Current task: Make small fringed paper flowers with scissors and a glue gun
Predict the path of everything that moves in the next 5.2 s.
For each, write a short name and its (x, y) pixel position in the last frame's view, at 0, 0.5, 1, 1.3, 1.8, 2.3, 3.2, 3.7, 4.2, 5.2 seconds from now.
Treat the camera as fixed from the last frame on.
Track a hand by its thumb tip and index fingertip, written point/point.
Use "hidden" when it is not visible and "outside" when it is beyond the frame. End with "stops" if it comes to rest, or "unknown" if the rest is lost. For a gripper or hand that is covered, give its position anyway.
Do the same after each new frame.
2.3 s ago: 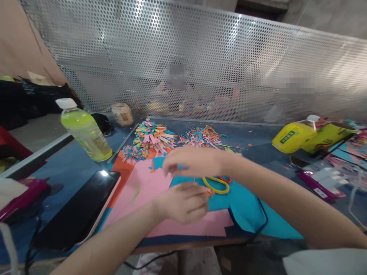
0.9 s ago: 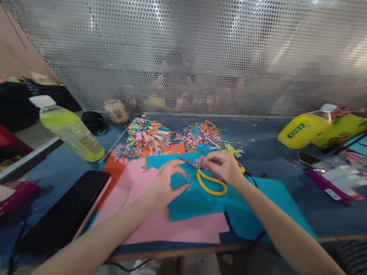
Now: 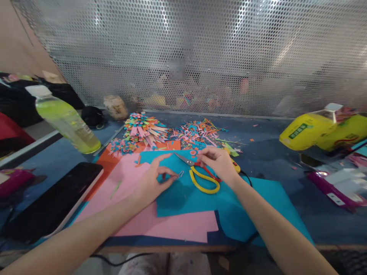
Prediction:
small orange, pink and blue paper flower: (194, 154) (183, 166) (178, 185) (178, 192) (177, 192) (175, 191) (175, 191) (176, 192) (176, 189) (174, 192)
small pink paper loop: (176, 177) (168, 167) (169, 171) (168, 183) hidden hidden hidden hidden (174, 182) (171, 185)
left hand: (175, 176)/(172, 155) (166, 162)/(165, 155) (167, 172)/(163, 158) (165, 187)/(161, 167) (166, 195)/(162, 173) (168, 196)/(165, 175) (169, 198)/(163, 178) (170, 198)/(166, 177) (163, 185)/(161, 159) (165, 187)/(164, 161)
right hand: (198, 156)/(199, 157) (187, 169)/(189, 170) (184, 184)/(178, 183) (185, 188)/(176, 188) (185, 188)/(178, 189) (182, 190)/(177, 192) (180, 193)/(179, 194) (178, 195)/(179, 198) (180, 191)/(185, 190) (179, 194)/(183, 194)

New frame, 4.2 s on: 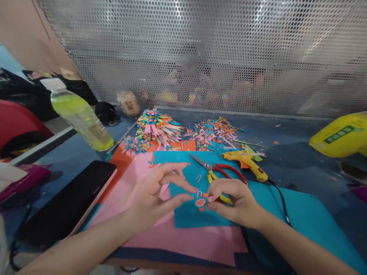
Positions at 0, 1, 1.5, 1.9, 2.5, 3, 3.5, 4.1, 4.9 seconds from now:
small orange, pink and blue paper flower: (201, 202) (199, 205) (198, 207) (197, 208) (198, 208) (201, 207) (201, 207) (209, 176) (212, 165)
small pink paper loop: (199, 194) (197, 199) (197, 200) (198, 201) hidden hidden hidden (209, 169) hidden
left hand: (187, 197)/(185, 166) (189, 199)/(189, 168) (189, 199)/(190, 172) (191, 201)/(190, 180) (191, 203)/(190, 183) (190, 207)/(188, 176) (194, 213)/(195, 173) (187, 182)/(191, 159) (196, 181)/(204, 161)
right hand: (206, 205)/(211, 204) (205, 208)/(210, 209) (206, 209)/(211, 210) (205, 211)/(209, 212) (207, 210)/(209, 211) (208, 209)/(212, 210) (207, 210)/(211, 211) (215, 180)/(217, 184) (219, 169)/(221, 171)

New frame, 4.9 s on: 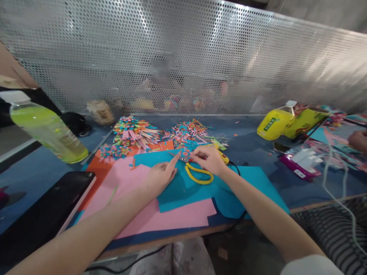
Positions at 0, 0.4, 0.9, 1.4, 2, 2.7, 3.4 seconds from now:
small orange, pink and blue paper flower: (185, 154) (188, 152) (183, 164) (183, 163) (182, 164) (180, 169) (183, 167)
left hand: (176, 171)/(180, 153) (175, 166)/(174, 156) (174, 164)/(175, 161) (174, 164)/(174, 162) (174, 161)/(174, 158) (178, 169)/(178, 158) (169, 166)/(170, 162)
right hand: (191, 156)/(193, 158) (191, 155)/(193, 154) (190, 168)/(188, 164) (190, 167)/(188, 163) (188, 167)/(187, 164) (185, 172)/(184, 171) (187, 167)/(184, 168)

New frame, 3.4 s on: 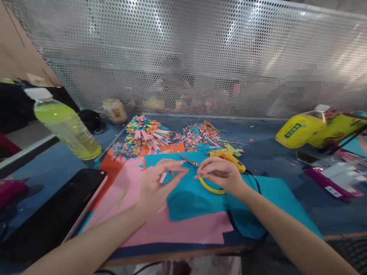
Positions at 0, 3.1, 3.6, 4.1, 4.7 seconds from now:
small orange, pink and blue paper flower: (199, 176) (207, 206) (207, 206) (205, 207) (206, 211)
small pink paper loop: (188, 170) (204, 221) (202, 215) (203, 220) (204, 226)
left hand: (183, 173)/(184, 169) (180, 221)/(187, 222) (181, 217)/(194, 224) unknown
right hand: (203, 176)/(200, 177) (211, 197)/(206, 197) (209, 197)/(205, 197) (208, 199)/(203, 198) (207, 200)/(204, 198)

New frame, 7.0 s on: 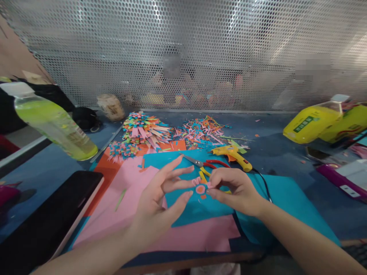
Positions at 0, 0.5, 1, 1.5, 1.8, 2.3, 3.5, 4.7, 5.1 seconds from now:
small orange, pink and blue paper flower: (201, 189) (198, 192) (197, 188) (196, 185) (196, 185) (194, 180) (194, 178) (192, 181) (194, 184)
small pink paper loop: (198, 181) (196, 185) (196, 179) (197, 177) (198, 177) (196, 172) (196, 170) hidden hidden
small pink paper loop: (194, 183) (192, 187) (192, 179) (193, 177) (194, 176) (192, 172) (193, 170) hidden hidden
left hand: (187, 194)/(180, 158) (196, 197)/(182, 160) (195, 191)/(183, 159) (192, 187)/(180, 162) (191, 187)/(181, 164) (189, 183)/(178, 164) (192, 179)/(183, 165) (186, 179)/(179, 155) (188, 180)/(181, 158)
right hand: (208, 191)/(213, 192) (205, 194)/(208, 194) (205, 194)/(209, 193) (208, 198)/(201, 185) (220, 173)/(205, 170) (207, 175)/(199, 176) (289, 262)/(262, 233) (192, 188)/(198, 195) (195, 188)/(199, 197)

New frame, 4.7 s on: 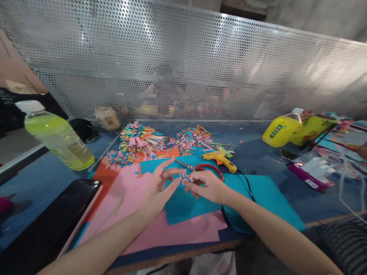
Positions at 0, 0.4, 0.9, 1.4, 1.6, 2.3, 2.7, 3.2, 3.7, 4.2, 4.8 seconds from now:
small orange, pink and blue paper flower: (185, 180) (187, 183) (188, 184) (187, 186) (187, 187) (187, 188) (187, 186) (188, 184) (190, 178) (194, 170) (191, 175)
small pink paper loop: hidden hidden hidden hidden hidden hidden hidden (188, 178) (191, 172) (198, 165) (195, 169)
small pink paper loop: hidden hidden hidden hidden hidden hidden hidden (185, 178) (188, 172) (195, 164) (193, 168)
left hand: (180, 178)/(174, 160) (182, 180)/(175, 162) (182, 181)/(175, 163) (181, 177)/(177, 158) (184, 177)/(176, 158) (184, 180)/(177, 161) (181, 176)/(174, 159) (184, 180)/(177, 162) (185, 179)/(178, 163) (190, 185)/(182, 168) (186, 182)/(177, 162)
right hand: (185, 185)/(191, 193) (187, 186)/(192, 194) (188, 186)/(192, 194) (188, 188)/(193, 195) (188, 189)/(193, 196) (188, 191)/(193, 197) (187, 189)/(192, 196) (188, 186)/(192, 194) (190, 180)/(193, 188) (196, 174)/(188, 177) (194, 179)/(186, 184)

